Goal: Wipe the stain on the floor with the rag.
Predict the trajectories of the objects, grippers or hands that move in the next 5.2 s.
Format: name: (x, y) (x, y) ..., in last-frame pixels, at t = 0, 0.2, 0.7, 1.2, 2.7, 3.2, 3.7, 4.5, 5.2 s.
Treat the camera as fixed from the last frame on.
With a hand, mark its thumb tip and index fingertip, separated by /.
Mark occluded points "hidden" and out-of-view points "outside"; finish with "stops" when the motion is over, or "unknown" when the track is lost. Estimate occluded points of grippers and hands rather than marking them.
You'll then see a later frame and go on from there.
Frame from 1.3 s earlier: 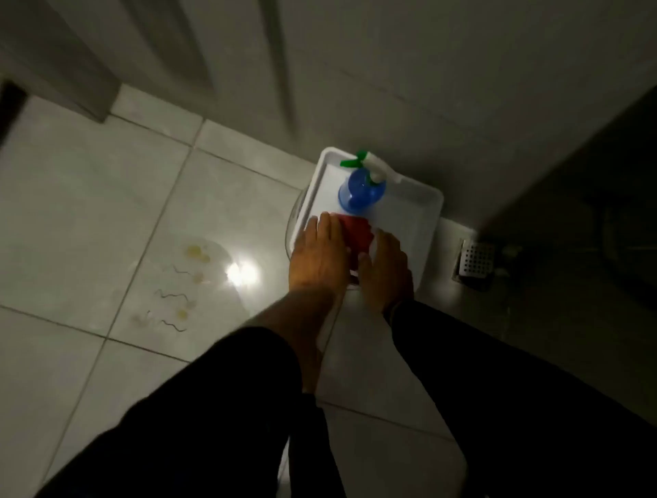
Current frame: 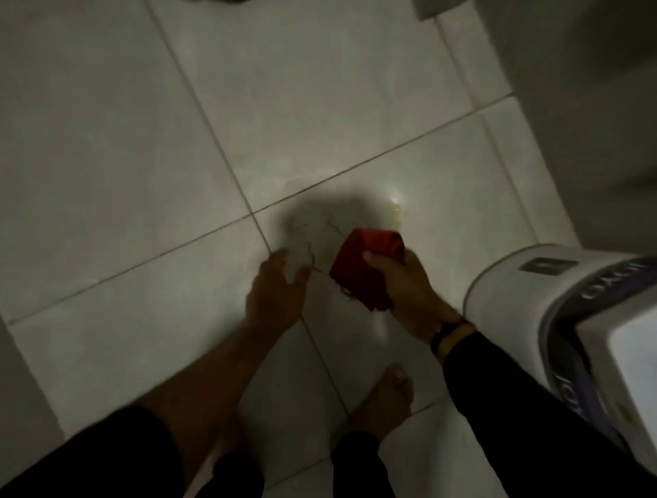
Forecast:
red rag: (364, 266) (320, 199) (303, 261) (333, 233) (394, 191) (341, 195) (316, 237) (338, 267) (341, 228)
left hand: (301, 263)/(278, 248) (250, 257)/(228, 235) (245, 262)/(228, 236) stops
right hand: (361, 253)/(357, 241) (317, 217)/(316, 188) (293, 274)/(288, 242) (319, 252)/(327, 217) (380, 208)/(402, 180) (339, 219)/(349, 188) (307, 250)/(311, 216) (328, 272)/(331, 244) (333, 251)/(345, 216)

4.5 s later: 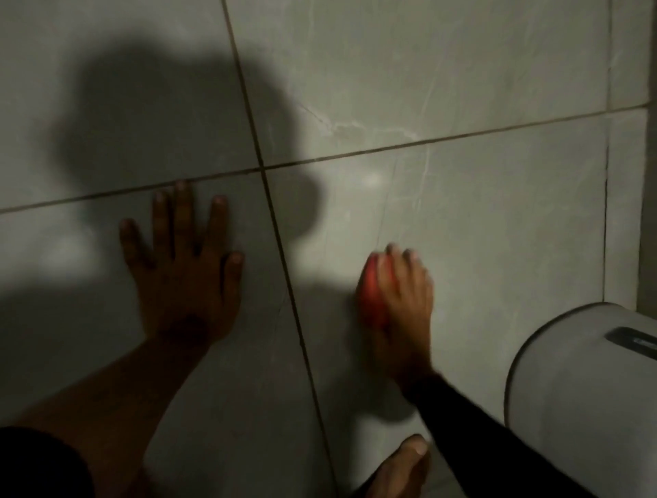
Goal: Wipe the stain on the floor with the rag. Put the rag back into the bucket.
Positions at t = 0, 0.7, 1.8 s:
red rag: (380, 290) (400, 230) outside
left hand: (230, 252)/(209, 198) (230, 251)/(208, 196) outside
right hand: (367, 296)/(380, 251) (380, 264)/(412, 214) outside

